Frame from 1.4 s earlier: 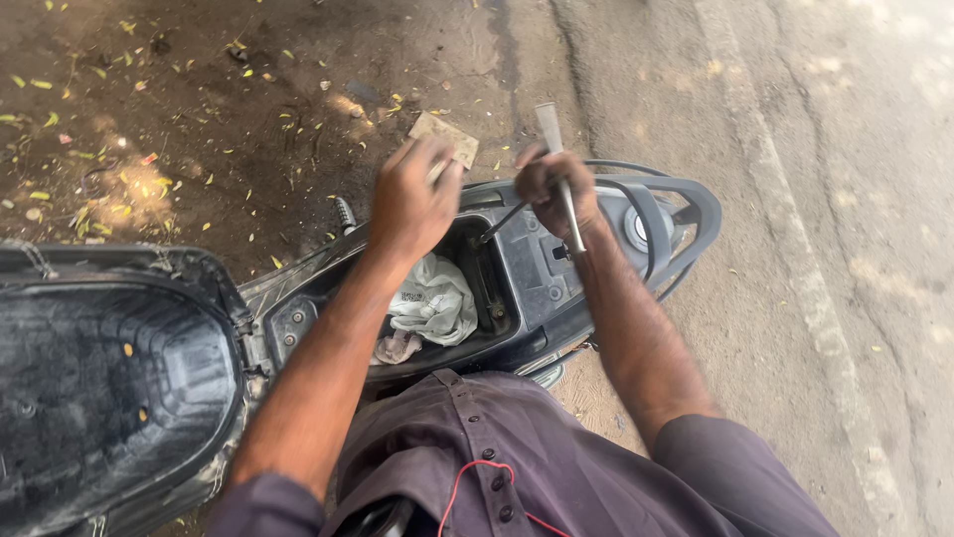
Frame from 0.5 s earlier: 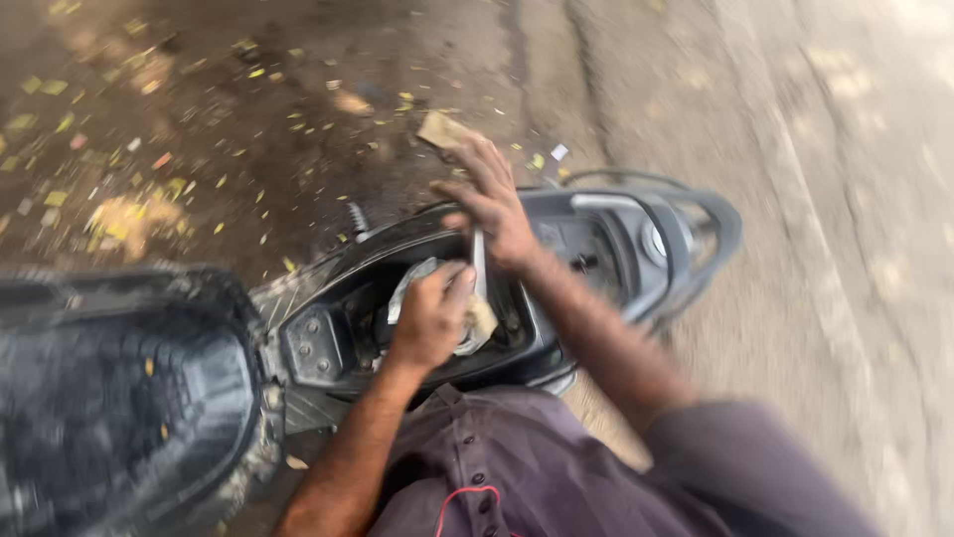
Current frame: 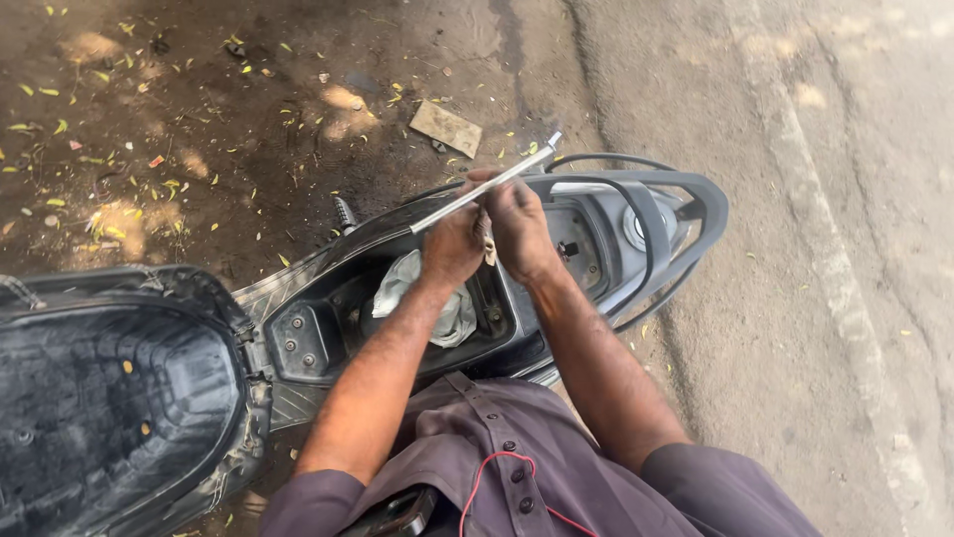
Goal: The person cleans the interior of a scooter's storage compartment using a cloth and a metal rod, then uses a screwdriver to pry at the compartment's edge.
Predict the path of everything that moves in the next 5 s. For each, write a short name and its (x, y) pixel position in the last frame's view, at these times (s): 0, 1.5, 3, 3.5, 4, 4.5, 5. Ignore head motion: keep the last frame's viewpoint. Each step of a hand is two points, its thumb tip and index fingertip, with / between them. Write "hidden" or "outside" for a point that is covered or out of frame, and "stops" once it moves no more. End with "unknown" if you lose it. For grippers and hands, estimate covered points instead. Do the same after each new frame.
metal T-handle socket wrench: (486, 186) (489, 191) (540, 282) (596, 321) (562, 283) (557, 299) (463, 334)
small beige rag: (487, 243) (486, 254) (531, 337) (549, 327) (568, 317) (572, 341) (465, 349)
left hand: (488, 212)/(486, 213) (497, 225)/(495, 222) (546, 305)/(527, 309) (567, 315)/(564, 309) (566, 313)/(564, 285) (560, 324)/(555, 304) (445, 331)/(440, 324)
right hand: (502, 189)/(475, 188) (497, 206)/(495, 180) (553, 256)/(510, 255) (608, 331)/(594, 300) (585, 282)/(562, 271) (570, 273)/(549, 289) (470, 353)/(460, 336)

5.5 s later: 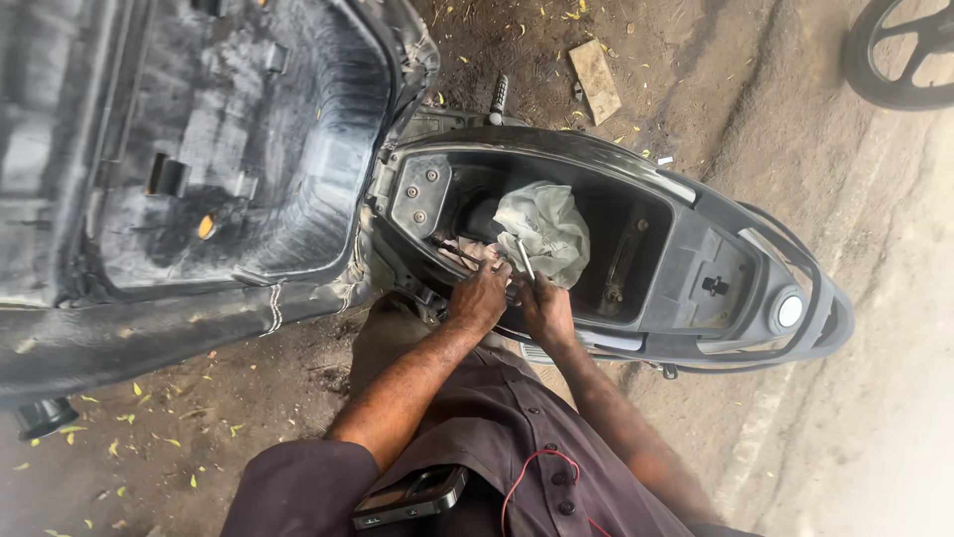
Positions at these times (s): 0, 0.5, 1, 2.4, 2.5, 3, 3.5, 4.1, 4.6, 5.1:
metal T-handle socket wrench: (514, 268) (506, 251) (461, 245) (483, 231) (474, 234) (480, 244) (497, 240) (562, 190) (523, 165) (497, 132)
small beige rag: (493, 264) (490, 249) hidden (495, 262) (496, 259) (498, 257) (499, 259) (515, 227) (529, 201) (491, 126)
left hand: (502, 278)/(504, 271) (495, 268)/(499, 253) (461, 246)/(454, 235) (486, 242)/(478, 231) (487, 243)/(476, 229) (494, 237)/(482, 231) (496, 246)/(486, 234) (557, 193)/(547, 190) (520, 178)/(516, 166) (480, 118)/(470, 94)
right hand: (523, 281)/(518, 276) (515, 272)/(511, 265) (469, 266)/(468, 254) (506, 299)/(508, 297) (519, 268)/(527, 272) (504, 252)/(504, 243) (533, 270)/(543, 290) (551, 210)/(571, 201) (530, 171)/(536, 170) (511, 157)/(513, 138)

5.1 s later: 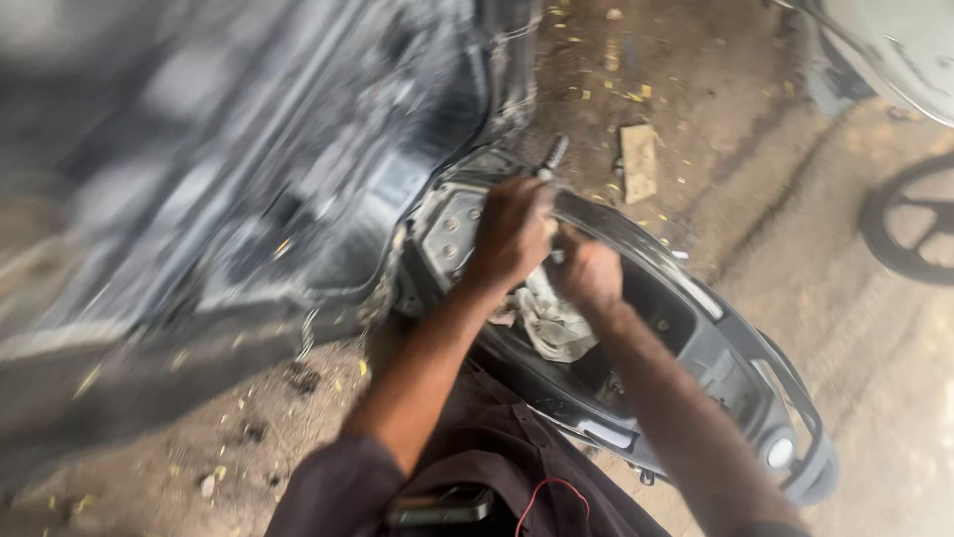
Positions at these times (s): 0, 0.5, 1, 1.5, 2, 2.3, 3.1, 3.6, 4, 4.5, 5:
metal T-handle socket wrench: (549, 231) (548, 218) (514, 258) (545, 247) (570, 255) (562, 251) (568, 244) (560, 232) (582, 251) (573, 220) (582, 239)
small beige rag: (549, 230) (550, 246) (551, 259) (552, 269) hidden hidden (565, 265) hidden hidden hidden hidden
left hand: (541, 218)/(540, 195) (546, 224)/(536, 230) (509, 248)/(512, 227) (549, 244)/(539, 235) (560, 246)/(551, 241) (563, 249)/(561, 238) (558, 244)/(558, 228) (556, 237)/(556, 223) (569, 239)/(562, 228) (577, 240)/(564, 234) (561, 230)/(554, 221)
right hand: (551, 253)/(558, 237) (547, 234)/(543, 212) (526, 263)/(497, 231) (553, 318)/(552, 322) (556, 284)/(551, 287) (543, 306)/(538, 303) (579, 261)/(573, 257) (569, 255)/(564, 256) (538, 300)/(536, 299) (566, 230)/(574, 232) (560, 263)/(555, 255)

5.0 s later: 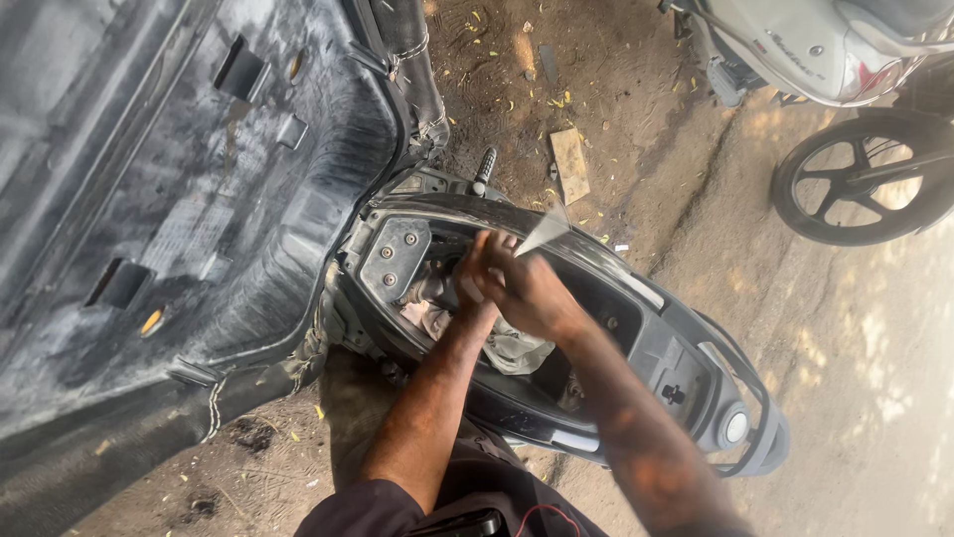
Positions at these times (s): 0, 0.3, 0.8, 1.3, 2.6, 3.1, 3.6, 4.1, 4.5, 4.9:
metal T-handle socket wrench: (522, 249) (533, 264) (503, 239) (519, 230) (517, 238) (522, 252) (524, 371) (493, 376) (412, 377) (441, 376)
small beige rag: hidden hidden (509, 260) hidden (508, 252) (516, 273) (496, 309) (476, 344) (465, 357) (454, 371)
left hand: (502, 241)/(494, 234) (513, 252)/(512, 242) (508, 243)/(496, 231) (507, 245)/(502, 232) (504, 237)/(501, 232) (514, 250)/(506, 243) (523, 355)/(514, 351) (491, 363)/(480, 360) (432, 374)/(424, 360) (450, 357)/(433, 348)
right hand: (501, 278)/(495, 270) (521, 267)/(500, 263) (528, 286)/(514, 260) (516, 248)/(515, 235) (511, 266)/(508, 268) (558, 278)/(555, 300) (539, 373)/(538, 371) (484, 401)/(492, 384) (418, 412)/(423, 380) (461, 453)/(459, 448)

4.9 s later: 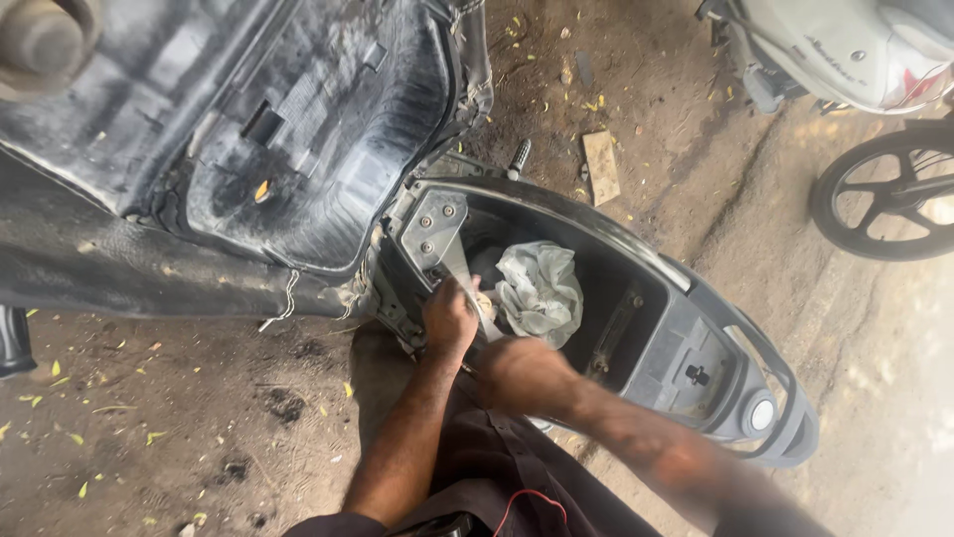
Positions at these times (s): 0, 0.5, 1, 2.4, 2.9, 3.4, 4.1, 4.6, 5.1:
metal T-handle socket wrench: (474, 301) (494, 299) (477, 276) (493, 278) (512, 281) (483, 309) (478, 311) (472, 314) (465, 304)
small beige rag: (484, 304) (492, 295) (503, 290) (512, 296) (536, 296) (518, 325) (506, 336) (501, 337) (502, 323)
left hand: (482, 291)/(467, 282) (497, 283)/(485, 272) (500, 272)/(496, 263) (513, 281)/(506, 270) (526, 272)/(530, 278) (505, 297)/(498, 293) (498, 300)/(488, 296) (492, 300)/(480, 291) (490, 292)/(481, 288)
right hand: (490, 366)/(488, 364) (488, 294)/(494, 285) (494, 331)/(479, 307) (536, 328)/(531, 336) (635, 360)/(636, 361) (592, 367)/(597, 355) (588, 386)/(589, 376) (584, 395)/(583, 376) (581, 370)/(583, 344)

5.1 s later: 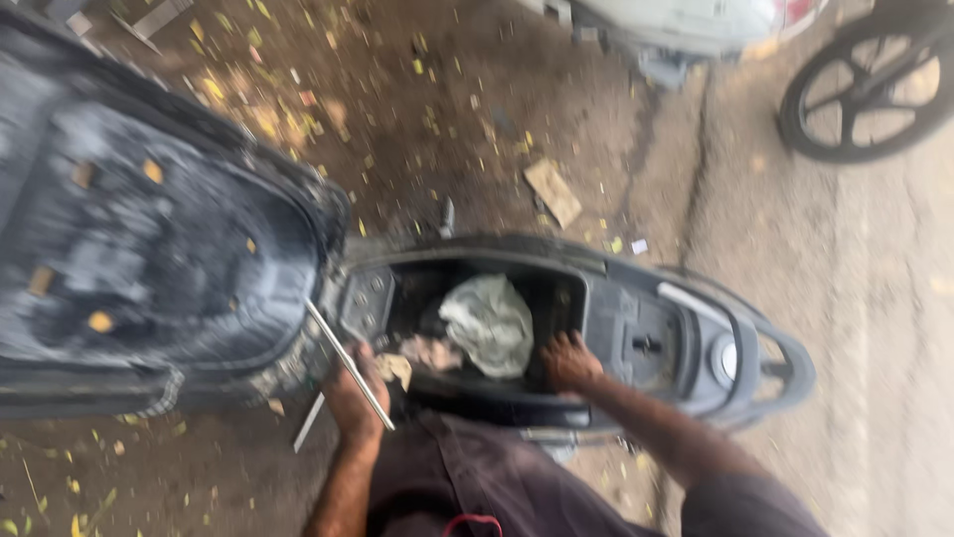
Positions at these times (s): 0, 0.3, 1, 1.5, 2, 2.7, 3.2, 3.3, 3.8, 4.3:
metal T-handle socket wrench: (350, 365) (340, 361) (337, 369) (337, 371) (337, 375) (333, 375) (334, 378) (330, 381) (340, 371) (335, 365)
small beige rag: (394, 368) (386, 366) (383, 374) (384, 376) (384, 381) (383, 382) (383, 381) (378, 384) (385, 376) (384, 370)
left hand: (365, 347)/(364, 346) (358, 342)/(356, 343) (357, 347)/(356, 349) (357, 351)/(354, 353) (357, 356)/(356, 357) (355, 358)/(352, 359) (351, 357)/(351, 360) (348, 358)/(347, 361) (356, 352)/(354, 355) (356, 344)/(355, 347)
right hand: (553, 379)/(547, 353) (547, 369)/(543, 349) (550, 366)/(549, 351) (548, 367)/(541, 347) (541, 352)/(528, 344) (527, 340)/(517, 324) (559, 282)/(563, 268) (561, 283)/(567, 269) (560, 286)/(566, 271) (559, 293)/(563, 281)

